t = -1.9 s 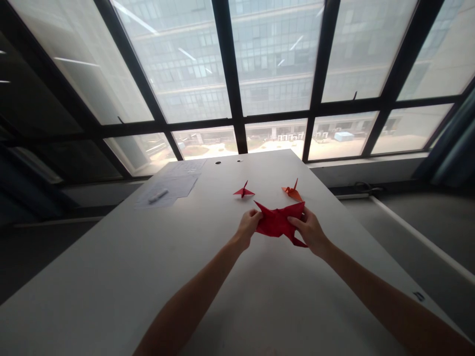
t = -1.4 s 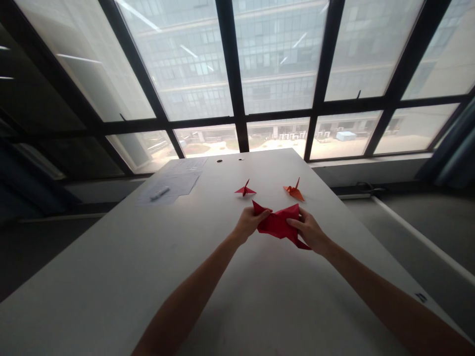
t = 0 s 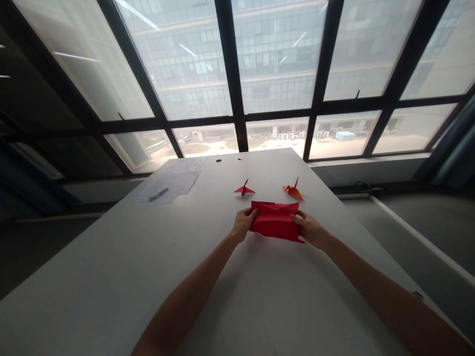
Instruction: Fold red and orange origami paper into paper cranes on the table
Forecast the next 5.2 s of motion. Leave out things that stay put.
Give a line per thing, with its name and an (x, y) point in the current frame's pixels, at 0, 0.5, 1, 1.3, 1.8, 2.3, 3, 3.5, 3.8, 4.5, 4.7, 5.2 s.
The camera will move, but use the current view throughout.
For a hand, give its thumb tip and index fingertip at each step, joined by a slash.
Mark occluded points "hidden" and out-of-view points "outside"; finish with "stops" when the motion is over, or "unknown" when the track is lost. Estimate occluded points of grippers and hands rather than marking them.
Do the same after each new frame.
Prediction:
red origami paper sheet: (275, 221) (280, 232) (266, 233) (262, 235) (247, 247) (217, 262) (218, 266) stops
red origami paper crane: (244, 190) (244, 190) (244, 190) (244, 190) (244, 190) (244, 190) (243, 194) (269, 211) (265, 211) (261, 209) (264, 213) (261, 206)
left hand: (260, 209)/(261, 211) (277, 230)/(283, 221) (272, 237)/(273, 222) (262, 242)/(264, 225) (248, 235)/(244, 219) (236, 224)/(237, 213) (238, 202)/(236, 198) (267, 211)/(268, 212) (264, 211)/(266, 214) (255, 205)/(257, 208) (262, 208)/(262, 214) (258, 207)/(257, 212)
right hand: (290, 214)/(289, 211) (288, 224)/(291, 213) (276, 236)/(274, 220) (274, 238)/(268, 221) (259, 256)/(257, 232) (231, 260)/(232, 242) (251, 193)/(250, 193) (278, 205)/(271, 209) (270, 219)/(269, 219) (273, 219)/(272, 222) (274, 212)/(273, 206) (275, 218)/(270, 218)

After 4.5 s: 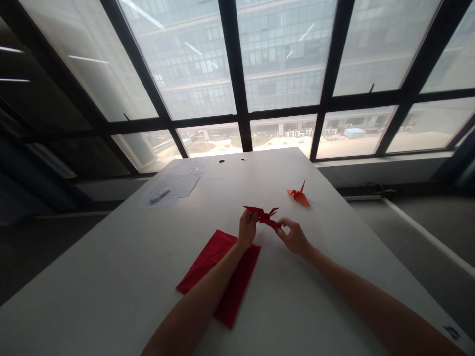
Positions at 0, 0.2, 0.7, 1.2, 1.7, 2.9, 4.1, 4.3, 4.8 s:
red origami paper crane: (263, 217) (267, 220) (263, 214) (270, 218) (275, 224) (282, 225) (277, 221) (276, 224) (271, 219)
left hand: (258, 211)/(259, 214) (265, 214)/(265, 220) (260, 213)/(259, 218) (266, 219)/(270, 216) (267, 216)/(269, 207) (277, 230)/(276, 218) (281, 226)/(276, 223) (275, 219)/(276, 226) (267, 213)/(270, 220)
right hand: (277, 226)/(276, 229) (278, 219)/(277, 212) (279, 226)/(274, 225) (273, 227)/(268, 218) (279, 221)/(276, 221) (284, 216)/(284, 217) (282, 218)/(281, 223) (283, 216)/(283, 222) (279, 221)/(279, 216)

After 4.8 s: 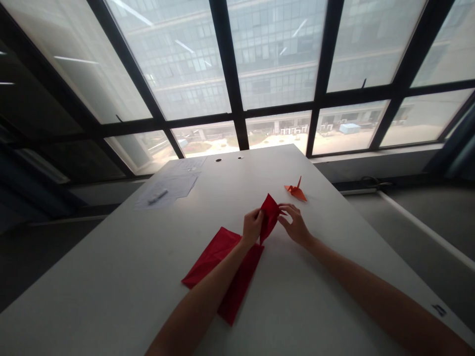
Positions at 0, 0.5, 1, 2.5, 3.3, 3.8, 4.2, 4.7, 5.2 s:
red origami paper crane: (269, 215) (267, 212) (267, 210) (277, 209) (279, 211) (286, 205) (282, 202) (272, 200) (271, 199)
left hand: (265, 209)/(268, 216) (257, 207)/(259, 213) (261, 208)/(264, 213) (274, 219)/(274, 216) (274, 217)/(275, 219) (277, 221)/(281, 224) (270, 215)/(271, 217) (258, 206)/(256, 211) (256, 209)/(257, 206)
right hand: (277, 216)/(277, 212) (281, 214)/(282, 218) (279, 215)/(277, 215) (284, 208)/(284, 210) (285, 211)/(288, 220) (289, 209)/(289, 214) (282, 210)/(282, 211) (283, 210)/(284, 205) (290, 206)/(291, 204)

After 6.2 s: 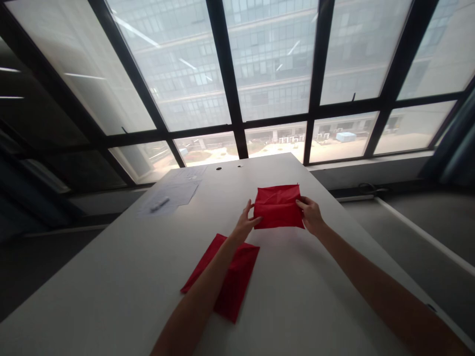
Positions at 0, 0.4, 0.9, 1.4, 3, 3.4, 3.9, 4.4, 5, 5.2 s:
red origami paper crane: (278, 207) (247, 233) (225, 271) (224, 273) (198, 292) stops
orange origami paper crane: (294, 198) (294, 198) (294, 198) (294, 198) (286, 200) (273, 219) (277, 215) (275, 217) (265, 212) (264, 211)
right hand: (295, 199)/(295, 198) (240, 259)/(235, 262) (234, 286)/(234, 262) (239, 265)/(238, 243) (289, 195)/(289, 194) (278, 214)/(277, 215) (286, 210)/(286, 210) (283, 210)/(283, 212) (277, 226)/(272, 223) (285, 221)/(276, 216)

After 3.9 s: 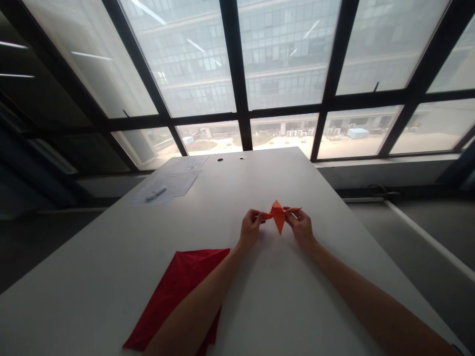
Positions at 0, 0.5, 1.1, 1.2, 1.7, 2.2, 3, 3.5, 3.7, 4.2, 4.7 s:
orange origami paper crane: (278, 216) (275, 218) (265, 213) (263, 212) (268, 216) (270, 214) (269, 212) (272, 217) (272, 214) (273, 225) (269, 226)
left hand: (263, 213)/(262, 216) (274, 219)/(275, 218) (263, 211)/(264, 213) (262, 211)/(260, 210) (265, 215)/(261, 216) (273, 219)/(265, 209) (266, 214)/(261, 205) (269, 218)/(267, 214) (267, 215)/(267, 213) (273, 219)/(273, 210) (266, 213)/(268, 213)
right hand: (287, 211)/(287, 211) (284, 211)/(284, 213) (277, 228)/(270, 224) (285, 223)/(276, 216) (274, 219)/(273, 215) (280, 215)/(280, 214) (277, 218)/(276, 219) (275, 218)/(276, 212) (281, 213)/(281, 213) (282, 216)/(277, 217) (283, 215)/(279, 212)

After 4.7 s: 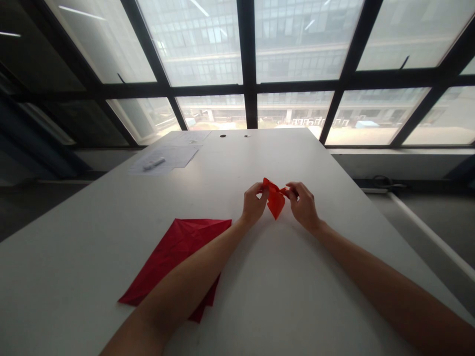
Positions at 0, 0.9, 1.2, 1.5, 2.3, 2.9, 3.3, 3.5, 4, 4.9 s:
orange origami paper crane: (275, 198) (278, 193) (278, 190) (276, 191) (282, 182) (276, 178) (282, 180) (282, 181) (282, 185) (280, 191)
left hand: (270, 187)/(273, 188) (270, 188)/(273, 187) (263, 182)/(263, 188) (258, 180)/(264, 184) (275, 193)/(269, 181) (278, 190)/(276, 184) (273, 186)/(274, 192) (271, 185)/(271, 187) (277, 189)/(275, 194) (275, 191)/(272, 192)
right hand: (289, 190)/(285, 187) (290, 185)/(289, 185) (296, 180)/(297, 180) (296, 182)/(298, 182) (298, 183)/(301, 183) (286, 188)/(292, 190) (293, 186)/(299, 186) (295, 184)/(300, 184) (290, 186)/(287, 184) (295, 188)/(292, 188)

